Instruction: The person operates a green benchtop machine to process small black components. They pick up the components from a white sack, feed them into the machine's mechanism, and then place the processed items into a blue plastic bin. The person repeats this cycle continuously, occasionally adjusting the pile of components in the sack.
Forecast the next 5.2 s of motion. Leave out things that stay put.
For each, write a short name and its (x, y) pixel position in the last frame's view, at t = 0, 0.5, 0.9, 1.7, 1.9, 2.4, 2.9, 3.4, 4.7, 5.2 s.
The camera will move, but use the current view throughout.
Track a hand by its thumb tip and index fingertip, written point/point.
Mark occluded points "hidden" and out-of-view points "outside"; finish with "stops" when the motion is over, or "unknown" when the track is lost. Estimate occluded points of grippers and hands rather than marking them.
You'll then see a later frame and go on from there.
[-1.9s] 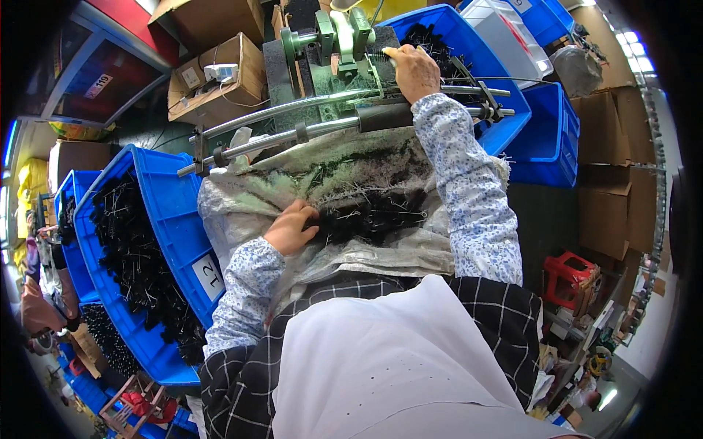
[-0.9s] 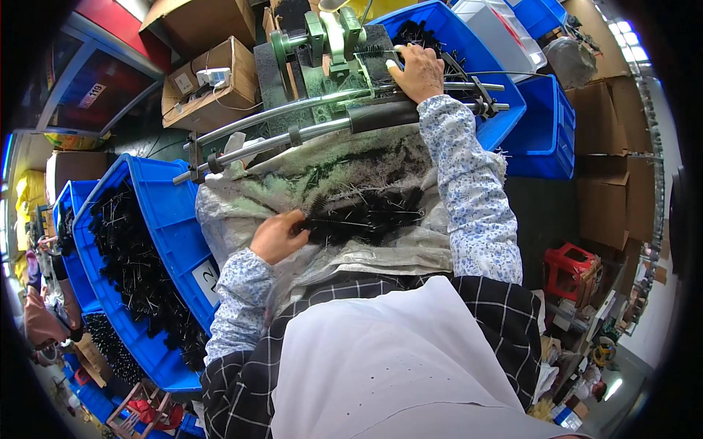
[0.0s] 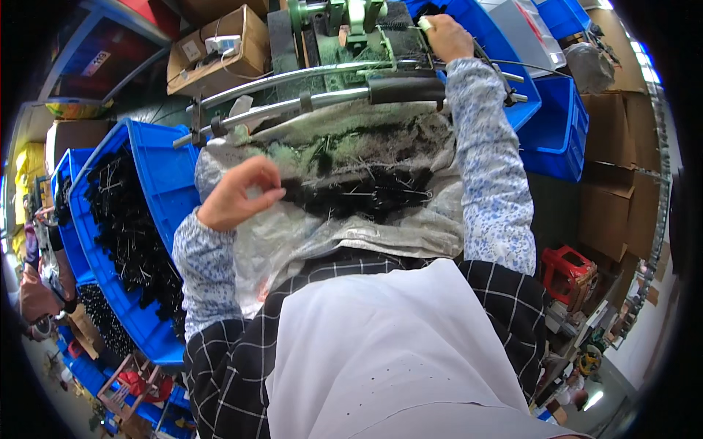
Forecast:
small black wire-stem brush: (292, 190) (345, 146) (390, 35) (383, 29) (382, 28) (391, 30) (345, 28) (418, 37) (423, 17) hidden
small black wire-stem brush: hidden hidden hidden (311, 186) (312, 185) (299, 168) (307, 161) (240, 189) (335, 174) (359, 142)
sliding metal bar with black grip: (404, 90) (404, 90) (404, 90) (404, 90) (404, 90) (399, 90) (344, 92) (403, 90) stops
left hand: (279, 195)/(276, 183) (327, 165)/(327, 150) (315, 201)/(317, 175) (314, 197)/(314, 178) (316, 196)/(316, 176) (305, 180)/(306, 157) (310, 173)/(312, 151) (251, 195)/(247, 182) (334, 185)/(338, 165) (348, 158)/(346, 141)
right hand: (419, 27)/(420, 21) (384, 116)/(380, 95) (404, 42)/(396, 34) (396, 32)/(393, 29) (397, 32)/(390, 26) (407, 43)/(415, 26) (366, 39)/(368, 24) (429, 42)/(427, 25) (426, 28)/(418, 24) (383, 141)/(374, 121)

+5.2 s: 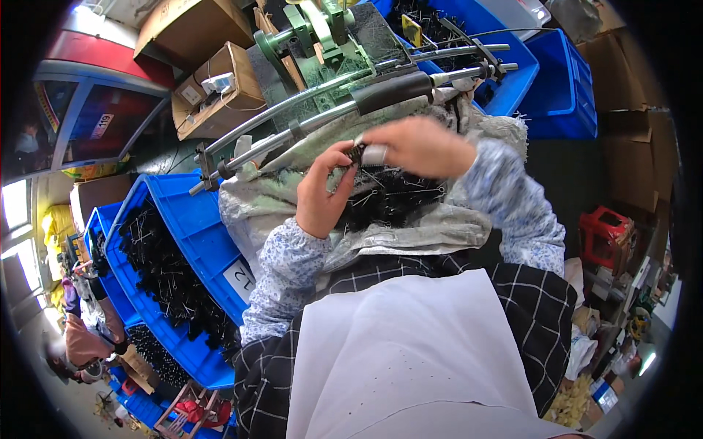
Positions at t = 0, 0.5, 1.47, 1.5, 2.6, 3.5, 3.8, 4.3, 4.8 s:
small black wire-stem brush: (357, 154) (364, 33) (355, 36) (348, 38) hidden hidden hidden hidden hidden
small black wire-stem brush: hidden hidden (318, 165) (323, 163) (364, 139) (356, 33) (355, 33) (361, 31) (338, 40)
small black wire-stem brush: hidden hidden hidden hidden hidden hidden (398, 185) (360, 162) (364, 157)
sliding metal bar with black grip: (392, 92) (392, 92) (371, 98) (365, 101) (381, 95) (381, 95) (381, 95) (379, 96) (352, 106)
left hand: (350, 171)/(343, 157) (383, 181)/(378, 157) (317, 174)/(307, 163) (319, 174)/(309, 162) (365, 150)/(361, 136) (395, 208)/(388, 184) (399, 202)/(394, 178) (366, 177)/(364, 153) (357, 174)/(363, 148)
right hand: (381, 147)/(368, 129) (382, 33)/(379, 30) (373, 42)/(376, 35) (368, 43)/(372, 37) (400, 68)/(393, 55) (375, 36)/(366, 29) (374, 34)/(364, 27) (379, 38)/(381, 30) (359, 41)/(361, 39)

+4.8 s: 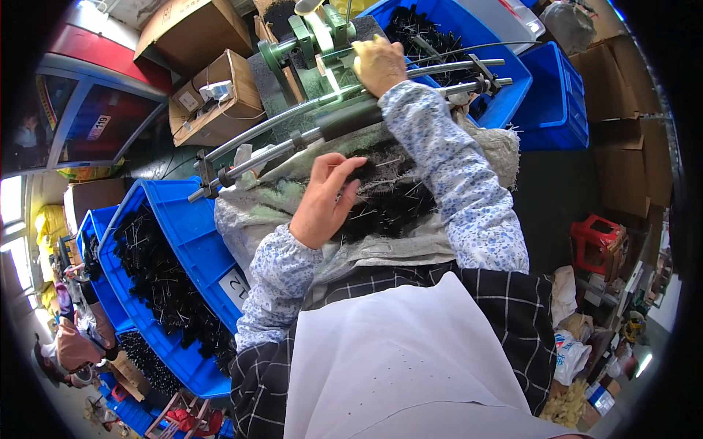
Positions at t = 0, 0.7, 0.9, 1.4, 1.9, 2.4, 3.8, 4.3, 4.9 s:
small black wire-stem brush: (364, 170) (365, 144) (367, 136) (352, 50) (350, 48) (359, 47) hidden hidden hidden
sliding metal bar with black grip: (351, 120) (385, 108) (385, 108) (385, 108) (385, 108) (376, 110) (391, 106) stops
left hand: (356, 186)/(363, 161) (361, 161)/(356, 148) (357, 155)/(350, 138) (239, 203)/(227, 193) (161, 253)/(152, 252) (169, 250)/(165, 247) (177, 243)/(172, 241) stops
right hand: (360, 55)/(361, 53) (406, 70)/(403, 60) (373, 141)/(363, 124) (372, 49)/(363, 44) (372, 46)/(358, 41) (378, 57)/(381, 47) (484, 69)/(494, 52) (403, 180)/(400, 155) (382, 202)/(380, 184)

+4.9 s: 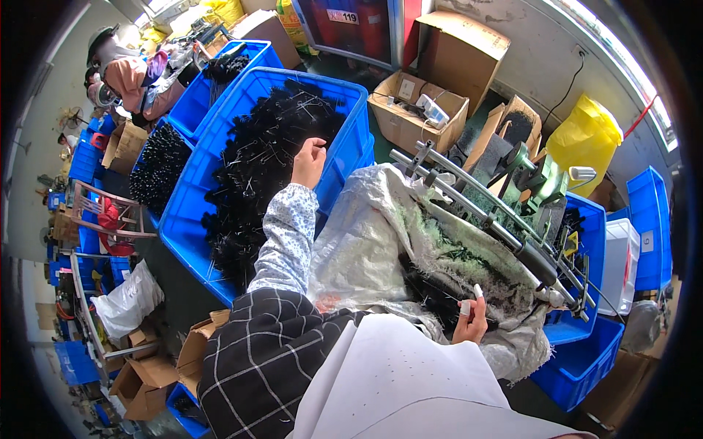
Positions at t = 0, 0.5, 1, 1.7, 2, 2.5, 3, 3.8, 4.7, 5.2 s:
left hand: (323, 149)/(323, 143) (317, 149)/(318, 143) (311, 147)/(313, 142) (311, 144)/(313, 140) (309, 150)/(311, 146) (319, 149)/(318, 144) (320, 148)/(318, 136) (383, 265)/(383, 239) (369, 259)/(371, 237) (370, 258)/(371, 234)
right hand: (465, 305)/(476, 293) (450, 308)/(459, 298) (452, 306)/(458, 299) (436, 371)/(450, 355) (440, 370)/(445, 359) (449, 380)/(449, 367) (451, 375)/(449, 362) (440, 352)/(439, 337) (439, 372)/(441, 356) (459, 330)/(479, 297)

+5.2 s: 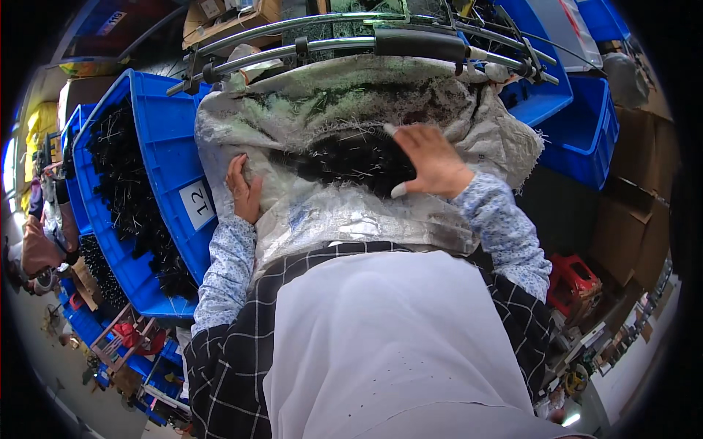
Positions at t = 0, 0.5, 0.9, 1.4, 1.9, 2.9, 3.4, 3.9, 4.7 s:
small black wire-stem brush: hidden hidden hidden hidden hidden hidden hidden (350, 129) (401, 6)
pile of black brushes: (354, 160) (342, 163) (341, 160) (352, 156) (327, 154) (358, 141) (366, 140) (369, 139) (359, 137)
left hand: (259, 177)/(243, 157) (261, 178)/(242, 157) (263, 182)/(245, 160) (325, 249)/(350, 223) (330, 227)/(351, 216) (366, 160)/(381, 144) (343, 161)/(353, 144) (336, 140)/(344, 121) (334, 141)/(342, 119)
right hand: (400, 175)/(390, 127) (391, 161)/(363, 142) (397, 159)/(369, 131) (403, 147)/(379, 121) (386, 154)/(362, 110) (400, 161)/(415, 134) (412, 160)/(403, 139) (440, 136)/(445, 105) (427, 25)/(418, 10)

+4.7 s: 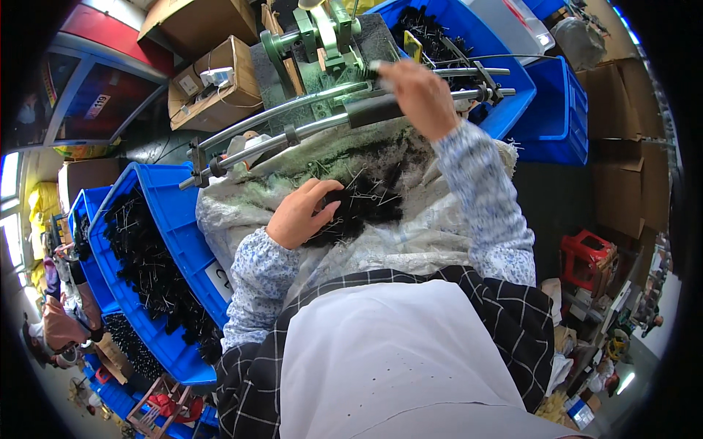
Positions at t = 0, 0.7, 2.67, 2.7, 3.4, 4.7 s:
small black wire-stem brush: (367, 71) (365, 47) hidden hidden hidden hidden
small black wire-stem brush: (338, 198) (337, 194) (345, 152) (344, 151) (358, 48) (332, 50)
sliding metal bar with black grip: (376, 110) (376, 110) (376, 110) (376, 110) (376, 110) (328, 121)
left hand: (337, 208)/(340, 188) (338, 206)/(338, 183) (337, 165)/(331, 148) (336, 166)/(327, 148) (338, 198)/(336, 178) (341, 191)/(341, 170)
right hand: (393, 84)/(382, 71) (381, 48)/(375, 40) (355, 153)/(347, 134) (353, 154)/(344, 136) (374, 49)/(368, 40) (348, 59)/(351, 53)

